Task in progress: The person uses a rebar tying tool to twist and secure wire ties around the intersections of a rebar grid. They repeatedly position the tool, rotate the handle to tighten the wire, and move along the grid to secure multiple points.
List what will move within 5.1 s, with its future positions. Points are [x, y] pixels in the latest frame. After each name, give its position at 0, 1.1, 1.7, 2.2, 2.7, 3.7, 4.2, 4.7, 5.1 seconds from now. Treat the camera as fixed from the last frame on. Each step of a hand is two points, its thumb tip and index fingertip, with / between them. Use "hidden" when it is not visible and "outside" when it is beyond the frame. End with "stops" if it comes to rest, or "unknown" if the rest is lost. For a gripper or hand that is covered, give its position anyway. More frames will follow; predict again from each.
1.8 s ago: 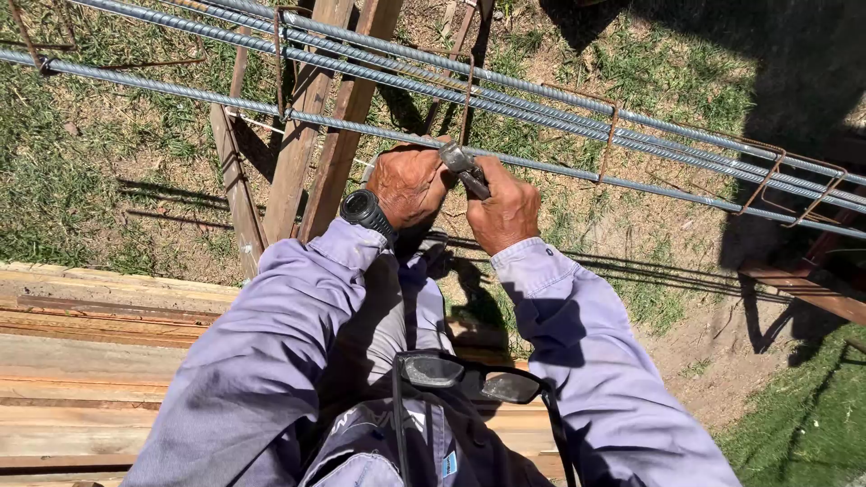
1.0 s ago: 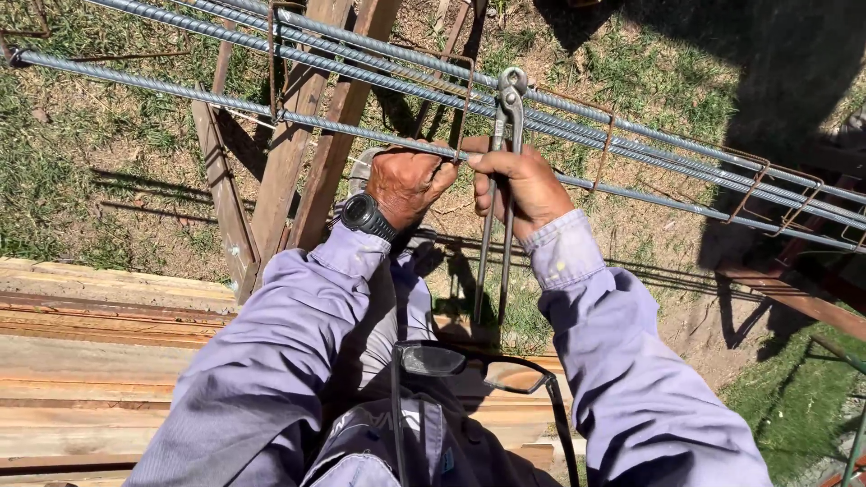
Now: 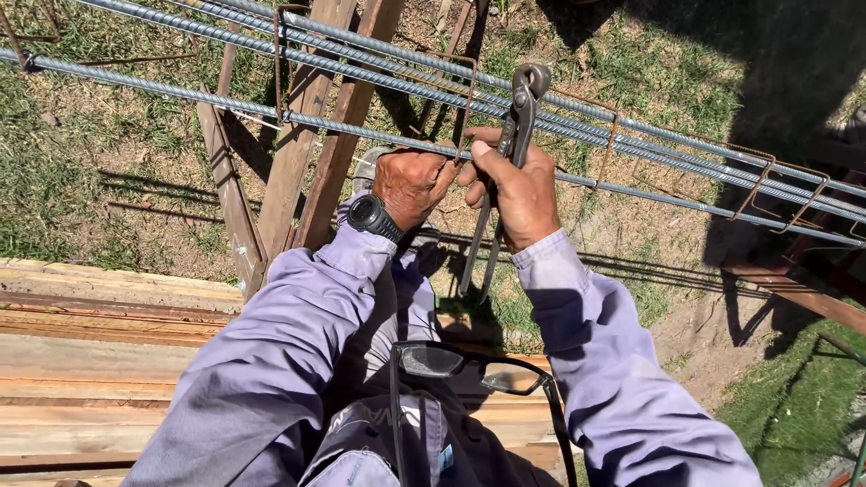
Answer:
steel tying pincers: [506, 169] [491, 172] [486, 164] [470, 146] [452, 133] [474, 150] [544, 271] [473, 300] [463, 277]
bundle of thin tie wires: hidden hidden hidden hidden hidden [462, 300] [405, 297] [401, 290] [402, 298]
short tie wire: [459, 156] [449, 158] [445, 168] [443, 166] [449, 169] [463, 175] stops
left hand: [453, 158]/[445, 156] [452, 167]/[443, 177] [442, 187]/[443, 186] [457, 201]/[441, 183] [456, 178]/[436, 181] [476, 217]/[464, 230] [447, 211]/[463, 185] [447, 207]/[457, 180] [447, 209]/[456, 187]
right hand: [474, 144]/[469, 136] [452, 152]/[468, 144] [449, 149]/[460, 151] [440, 141]/[454, 142] [433, 136]/[441, 140] [455, 152]/[457, 148] [518, 320]/[514, 308] [469, 332]/[462, 289] [471, 308]/[460, 272]

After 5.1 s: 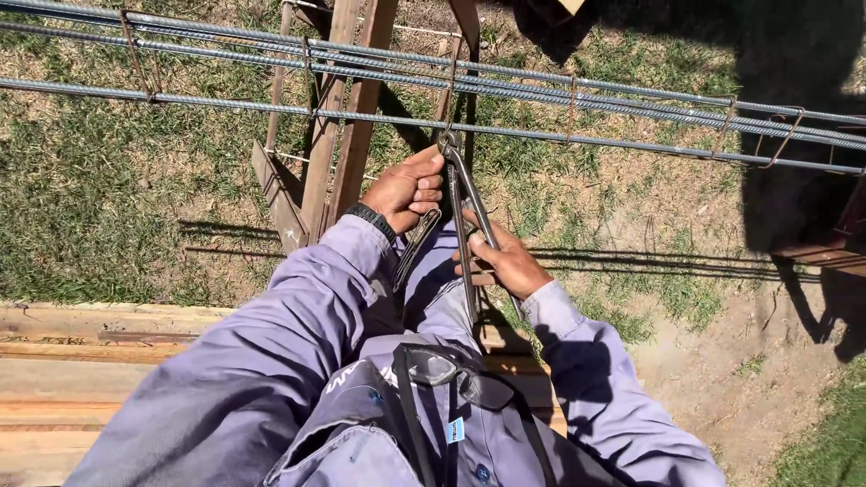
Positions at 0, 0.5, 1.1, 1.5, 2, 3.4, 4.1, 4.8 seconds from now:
steel tying pincers: [464, 216] [464, 210] [460, 223] [463, 226] [458, 212] [486, 226] [582, 268] [857, 319]
bundle of thin tie wires: [417, 243] [441, 254] hidden hidden hidden hidden hidden [627, 310]
left hand: [442, 159]/[449, 145] [463, 151]/[452, 164] [488, 162]/[471, 175] [497, 188]/[484, 195] [492, 195]/[469, 209] [523, 230]/[512, 240] [592, 267]/[583, 260] [648, 292]/[632, 301]
right hand: [473, 238]/[463, 217] [459, 238]/[454, 251] [440, 279]/[449, 271] [443, 282]/[447, 271] [456, 280]/[460, 275] [484, 295]/[515, 267] [593, 319]/[580, 318] outside/[814, 286]

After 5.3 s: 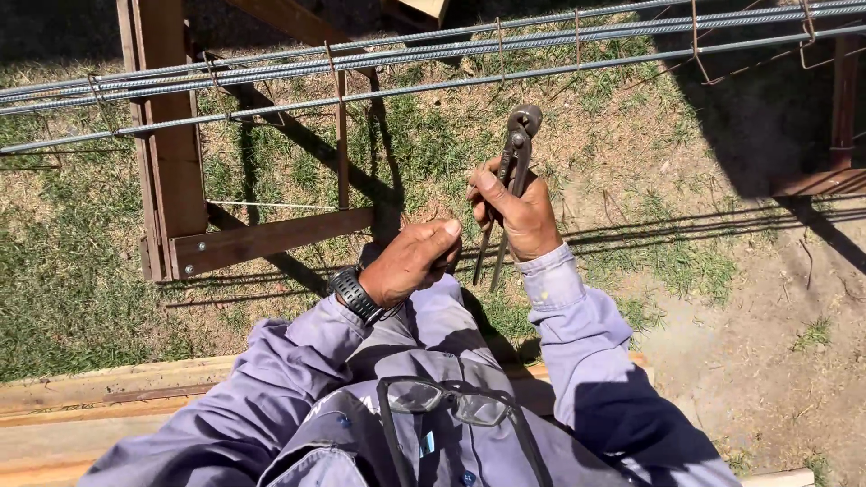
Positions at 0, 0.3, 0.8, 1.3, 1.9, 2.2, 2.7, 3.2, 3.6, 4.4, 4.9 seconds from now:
steel tying pincers: [506, 187] [514, 186] [527, 192] [569, 175] [556, 164] [550, 108] [376, 118] [384, 110] [386, 108] [387, 114] [356, 86]
bundle of thin tie wires: [436, 237] [443, 237] [433, 232] [413, 207] [347, 182] [349, 204] [320, 182] hidden hidden hidden hidden
short tie wire: hidden hidden [474, 207] [496, 182] [500, 179] [379, 188] [338, 153] [349, 165] [346, 105] [351, 98] [340, 86]
left hand: [459, 219]/[449, 253] [465, 224]/[452, 257] [444, 243]/[455, 207] [408, 223]/[422, 220] [378, 218]/[377, 234] [358, 205]/[365, 221] [327, 173]/[340, 169] [319, 171]/[327, 153] [346, 132]/[346, 122] [348, 108]/[354, 116] [356, 108]/[354, 123]
right hand: [482, 169]/[475, 175] [486, 171]/[482, 178] [498, 184]/[498, 186] [550, 152]/[552, 155] [547, 140]/[542, 141] [530, 86]/[533, 93] [346, 110]/[354, 114] [351, 108]/[367, 91] [352, 107]/[369, 95] [353, 105]/[369, 95] [332, 59]/[332, 68]

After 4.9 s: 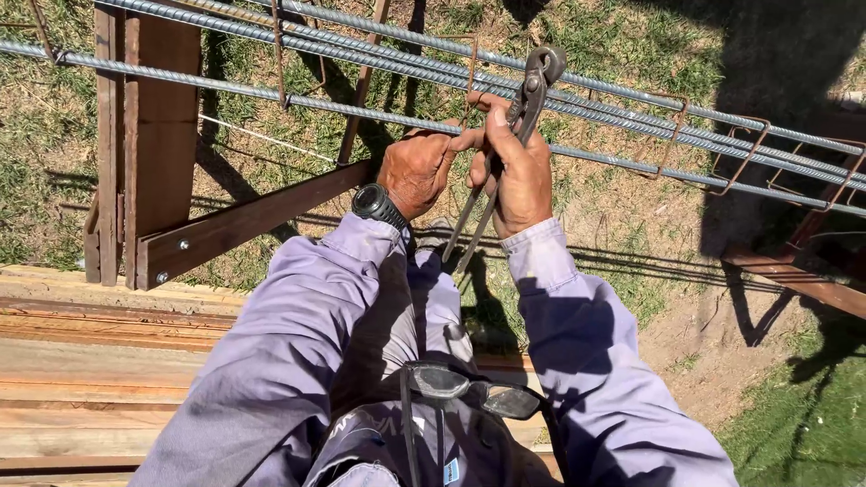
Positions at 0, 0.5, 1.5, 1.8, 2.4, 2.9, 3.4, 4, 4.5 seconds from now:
steel tying pincers: [507, 152] [510, 160] [536, 174] [512, 164] [524, 166] [503, 161] [508, 160] [508, 166] [526, 151]
short tie wire: [467, 115] [468, 145] [484, 151] [468, 135] [470, 133] stops
left hand: [466, 140]/[451, 151] [465, 141]/[453, 143] [461, 143]/[452, 130] stops
right hand: [495, 107]/[474, 97] [471, 145]/[470, 133] [507, 169]/[522, 149] [481, 154]/[479, 156] [493, 132]/[482, 133] [482, 129]/[476, 121] [492, 118]/[485, 107] [485, 122]/[479, 116] [495, 111]/[491, 109]

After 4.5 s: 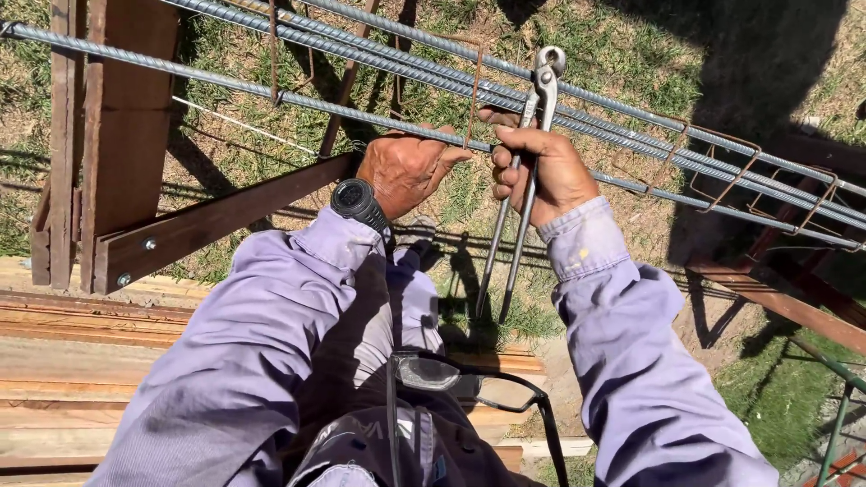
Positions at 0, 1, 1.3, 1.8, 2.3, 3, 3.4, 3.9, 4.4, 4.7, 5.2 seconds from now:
steel tying pincers: [525, 169] [517, 155] [507, 176] [500, 176] [479, 143] [465, 130] [475, 135] [493, 147] [483, 289] [444, 273] [425, 247]
bundle of thin tie wires: [373, 147] [373, 147] hidden hidden hidden hidden [393, 299] [409, 293] [367, 285] [372, 296] [377, 296]
short tie wire: [468, 141] [470, 143] [469, 146] [460, 145] hidden hidden hidden [448, 151] [444, 146] [439, 146] [439, 137]
left hand: [462, 155]/[451, 140] [463, 157]/[448, 144] [459, 153]/[449, 144] [454, 154]/[449, 144] [440, 169]/[423, 137] [459, 172]/[449, 180] [444, 172]/[457, 167] [447, 181]/[456, 161] [437, 185]/[443, 159] [439, 186]/[439, 162] [436, 182]/[430, 160]
right hand: [496, 126]/[491, 123] [487, 109]/[477, 130] [466, 132]/[474, 131] [457, 143]/[466, 135] [456, 140]/[468, 152] [443, 143]/[455, 151] [460, 150]/[470, 161] [467, 165]/[477, 155] [478, 320]/[469, 300] [442, 311]/[435, 267] [414, 279]/[413, 244]

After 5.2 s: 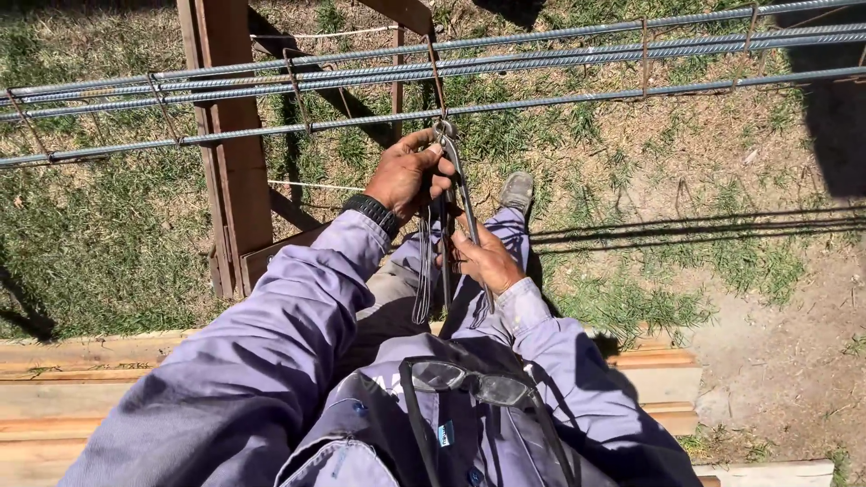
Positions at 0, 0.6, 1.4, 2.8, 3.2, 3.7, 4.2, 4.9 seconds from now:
steel tying pincers: [457, 210] [455, 210] [457, 212] [461, 215] [527, 216] outside [691, 201] [702, 113]
bundle of thin tie wires: [425, 257] [437, 224] [451, 237] hidden hidden [498, 246] [588, 217] hidden
left hand: [440, 147]/[438, 136] [445, 146]/[444, 144] [489, 161]/[471, 183] [477, 177]/[474, 200] [548, 234]/[543, 223] [530, 246]/[505, 255] [622, 205]/[588, 240] [558, 199]/[559, 203]
right hand: [451, 235]/[451, 213] [426, 245]/[436, 243] [440, 257]/[446, 272] [443, 277]/[445, 273] [523, 262]/[547, 263] outside [700, 142]/[672, 148] [653, 92]/[668, 84]

